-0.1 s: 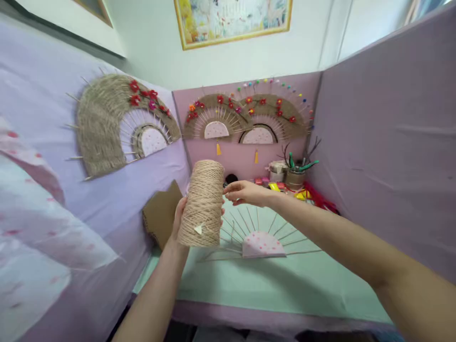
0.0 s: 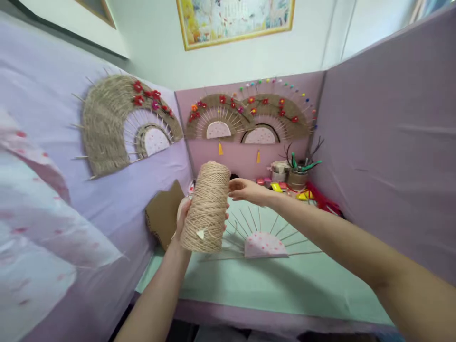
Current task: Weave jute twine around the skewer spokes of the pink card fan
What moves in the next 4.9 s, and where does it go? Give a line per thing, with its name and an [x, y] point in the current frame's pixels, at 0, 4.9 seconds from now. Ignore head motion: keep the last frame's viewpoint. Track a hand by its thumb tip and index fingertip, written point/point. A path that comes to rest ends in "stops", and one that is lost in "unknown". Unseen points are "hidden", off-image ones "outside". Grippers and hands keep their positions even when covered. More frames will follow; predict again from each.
spool of jute twine: [207, 207] [222, 248]
left hand: [193, 197]/[221, 198] [204, 235]/[239, 232]
right hand: [228, 196]/[225, 190] [357, 302]/[336, 264]

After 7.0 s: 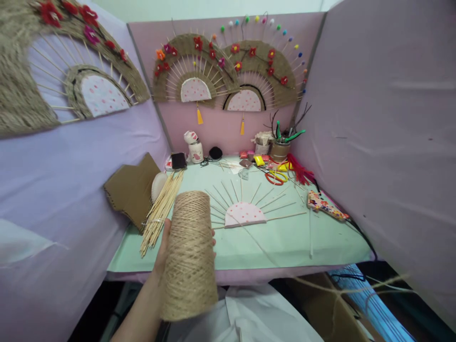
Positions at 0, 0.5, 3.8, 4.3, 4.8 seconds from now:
spool of jute twine: [190, 255] [187, 226] [197, 213] [178, 186] [189, 179]
loose strand of jute twine: hidden [270, 268] [273, 249] hidden hidden
left hand: [171, 219]/[208, 224] [158, 204]/[200, 201] [172, 196]/[180, 193] [162, 180]/[164, 177] [182, 171]/[176, 169]

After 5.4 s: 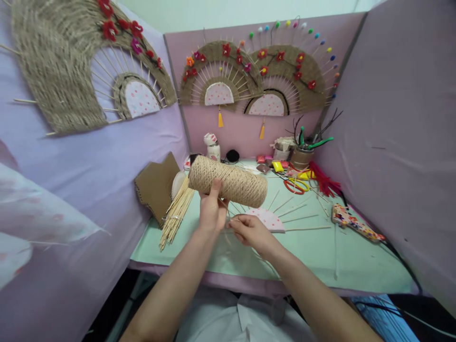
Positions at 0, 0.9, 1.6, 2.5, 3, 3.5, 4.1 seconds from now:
spool of jute twine: [228, 182] [233, 283] [212, 210] [197, 206] [205, 191] [199, 172] [216, 173]
loose strand of jute twine: [232, 228] [314, 170] [248, 201] [257, 219] [334, 206] [396, 214] [278, 240]
left hand: [217, 176]/[211, 172] [239, 230]/[256, 250] [202, 175]/[224, 188] [186, 178]/[208, 184] [185, 173]/[194, 173] [194, 166]/[185, 161] [202, 161]/[201, 158]
right hand: [228, 220]/[229, 225] [324, 150]/[323, 143] [253, 199]/[250, 202] [256, 197]/[253, 212] [367, 160]/[363, 176] outside [279, 191]/[276, 202]

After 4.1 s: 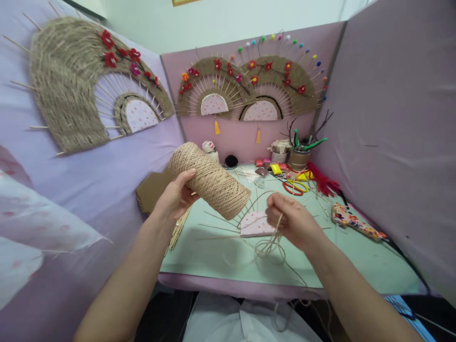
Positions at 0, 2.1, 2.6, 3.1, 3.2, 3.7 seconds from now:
spool of jute twine: [210, 181] hidden [212, 243] [233, 141] [240, 140] [242, 150]
loose strand of jute twine: [271, 242] hidden [335, 224] [283, 217] [284, 210] [293, 202]
right hand: [270, 195]/[268, 205] [230, 234]/[229, 235] [359, 187]/[358, 190] [289, 202]/[283, 211] [288, 198]/[280, 206] [294, 196]/[286, 202]

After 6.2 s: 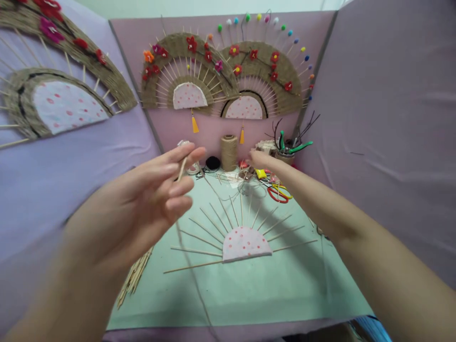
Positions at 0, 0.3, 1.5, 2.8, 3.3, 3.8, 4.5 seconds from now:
loose strand of jute twine: [182, 176] [215, 172] [202, 264] [266, 172] [254, 176] [249, 177] [273, 184]
left hand: [167, 167]/[183, 148] [218, 120]/[220, 121] [222, 214]/[234, 220] [179, 209]/[181, 214] [190, 180]/[193, 181] [228, 170]/[229, 170] [242, 237]/[239, 225]

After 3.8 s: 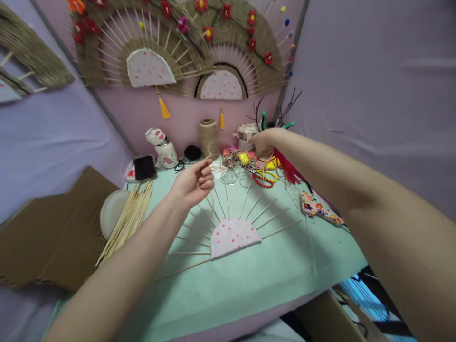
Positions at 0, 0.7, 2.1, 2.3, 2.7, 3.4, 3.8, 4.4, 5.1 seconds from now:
pink card fan with skewer spokes: [234, 237] [234, 237] [139, 247] [176, 170] [208, 168] [212, 189] [213, 191] [209, 194] [215, 195]
loose strand of jute twine: [232, 166] [258, 172] [275, 174] [276, 175] [234, 219] [225, 223] [224, 221] [223, 215] [231, 211]
left hand: [208, 161]/[208, 161] [229, 236]/[225, 221] [115, 242]/[119, 229] [153, 175]/[152, 166] [195, 182]/[194, 174] [200, 203]/[207, 198] [200, 203]/[204, 198] [197, 207]/[199, 199] [204, 208]/[212, 201]
right hand: [239, 139]/[243, 138] [284, 153]/[280, 160] [301, 153]/[294, 161] [294, 175]/[283, 174] [234, 223]/[231, 228] [224, 211]/[226, 213] [226, 209]/[226, 205] [223, 197]/[228, 192] [237, 196]/[244, 191]

